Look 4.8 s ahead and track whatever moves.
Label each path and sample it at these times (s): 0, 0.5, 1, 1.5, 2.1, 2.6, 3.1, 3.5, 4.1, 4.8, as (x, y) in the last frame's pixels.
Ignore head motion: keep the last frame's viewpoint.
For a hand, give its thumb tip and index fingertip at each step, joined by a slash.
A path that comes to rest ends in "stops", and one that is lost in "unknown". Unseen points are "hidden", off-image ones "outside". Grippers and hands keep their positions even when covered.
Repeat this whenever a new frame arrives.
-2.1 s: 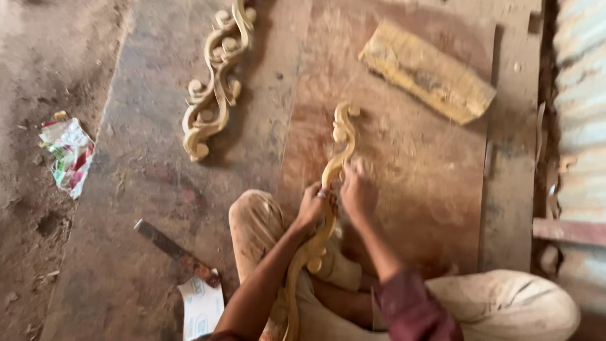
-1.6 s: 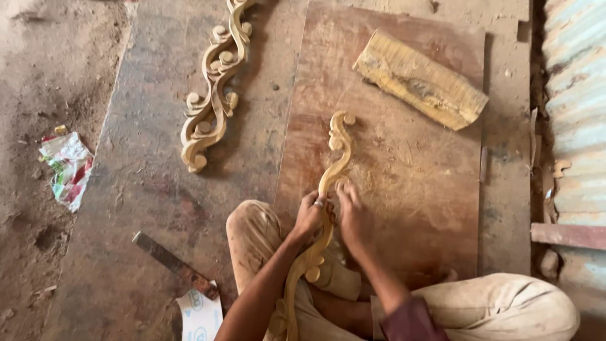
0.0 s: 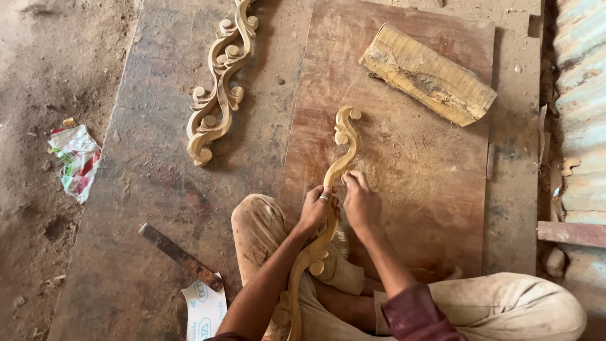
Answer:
long carved wooden scroll strip: (327, 233) (325, 234) (324, 234) (325, 234) (326, 237) (341, 242) (353, 234) (352, 226) (350, 231) (339, 233)
small folded dark sandpaper piece: hidden hidden hidden hidden (361, 222) (371, 238) (369, 218) (358, 195) (364, 226) (353, 215)
left hand: (329, 187)/(336, 191) (328, 187)/(335, 192) (328, 187)/(335, 192) (326, 187)/(333, 193) (319, 208)/(312, 199) (343, 265)/(327, 242) (357, 249)/(342, 228) (350, 239)/(343, 228) (355, 236)/(343, 227) (333, 201)/(336, 212)
right hand: (351, 187)/(347, 179) (355, 187)/(350, 179) (355, 194)/(348, 183) (353, 177)/(349, 167) (364, 229)/(361, 216) (369, 244)/(371, 223) (370, 213)/(368, 214) (360, 194)/(360, 200) (359, 198)/(359, 204) (351, 214)/(349, 216)

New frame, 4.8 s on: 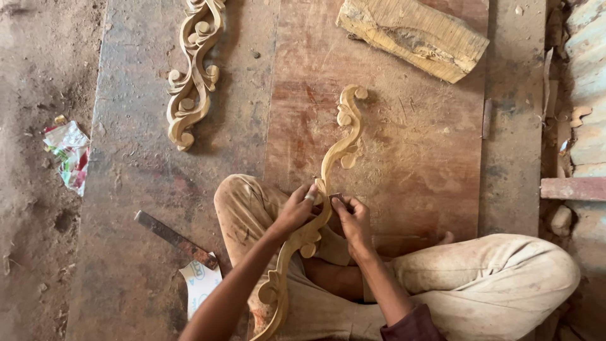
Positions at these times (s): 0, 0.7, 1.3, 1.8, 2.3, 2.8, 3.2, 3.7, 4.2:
small folded dark sandpaper piece: (336, 198) (336, 193) (338, 181) (333, 194) (339, 202) (338, 186) (337, 199) (339, 218) (335, 185)
left hand: (314, 186)/(320, 196) (325, 184)/(322, 201) (328, 182)/(324, 197) (327, 181)/(322, 198) (328, 178)/(323, 193) (329, 178)/(325, 195) (328, 182)/(322, 200) stops
right hand: (334, 198)/(332, 200) (336, 178)/(337, 187) (338, 180)/(338, 185) (339, 185)/(341, 186) (340, 179)/(350, 180) (340, 179)/(339, 182) (337, 184)/(339, 190) (337, 189)/(338, 191) (337, 182)/(337, 186)

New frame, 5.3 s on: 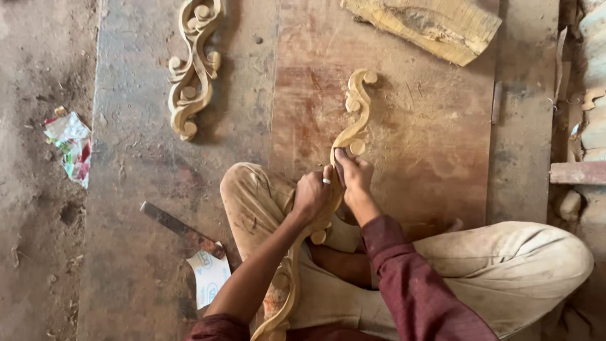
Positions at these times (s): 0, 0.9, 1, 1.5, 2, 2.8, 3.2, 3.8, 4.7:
small folded dark sandpaper piece: (339, 168) (346, 204) (344, 180) (339, 161) (343, 200) (341, 199) (345, 192) (341, 170) (345, 198)
left hand: (329, 166)/(326, 182) (332, 160)/(326, 179) (332, 163)/(327, 179) (330, 160)/(329, 172) (331, 159)/(328, 174) (329, 154)/(326, 170) (331, 155)/(328, 168) (331, 160)/(326, 177) (331, 157)/(328, 170)

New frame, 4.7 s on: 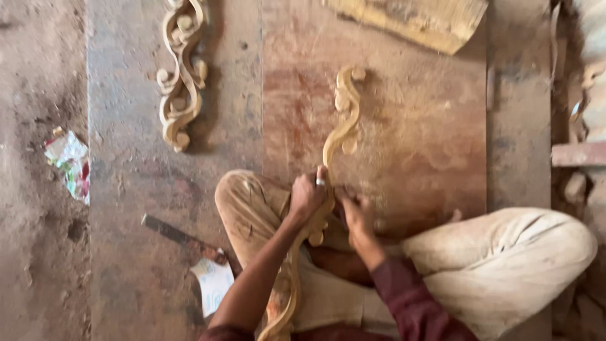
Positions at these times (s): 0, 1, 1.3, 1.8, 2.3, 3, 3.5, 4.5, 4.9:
long carved wooden scroll strip: (326, 207) (325, 203) (326, 209) (327, 205) (328, 208) (324, 204) (326, 204) (329, 190) (321, 197)
small folded dark sandpaper piece: (340, 204) (333, 180) (331, 168) (338, 186) (340, 198) (335, 187) (342, 205) (357, 192) (344, 182)
left hand: (322, 163)/(321, 176) (322, 166)/(320, 181) (323, 169)/(322, 183) (323, 166)/(323, 180) (326, 164)/(325, 181) (323, 164)/(322, 180) (323, 164)/(322, 177) (329, 149)/(327, 161) (316, 224)/(303, 202)
right hand: (336, 179)/(336, 180) (332, 165)/(333, 176) (331, 165)/(333, 170) (340, 170)/(339, 168) (335, 175)/(335, 177) (334, 163)/(337, 166) (336, 180)/(338, 188) (355, 193)/(355, 193) (335, 181)/(341, 177)

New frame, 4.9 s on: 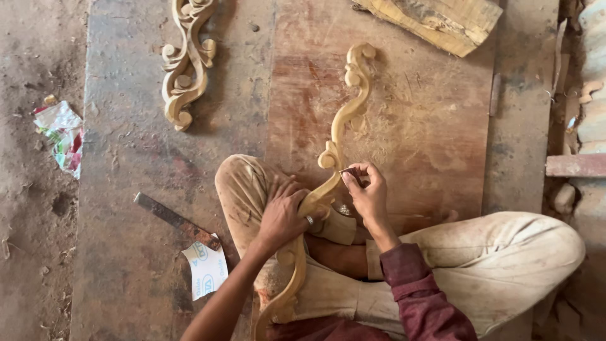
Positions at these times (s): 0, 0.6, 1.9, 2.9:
small folded dark sandpaper piece: (350, 174) (343, 176) (331, 186) (331, 182)
left hand: (319, 214)/(308, 192) (310, 222)/(314, 203) (310, 200)/(317, 206) (305, 200)/(315, 211)
right hand: (342, 173)/(348, 169) (340, 168)/(345, 168) (328, 186)/(340, 187) (330, 179)/(340, 183)

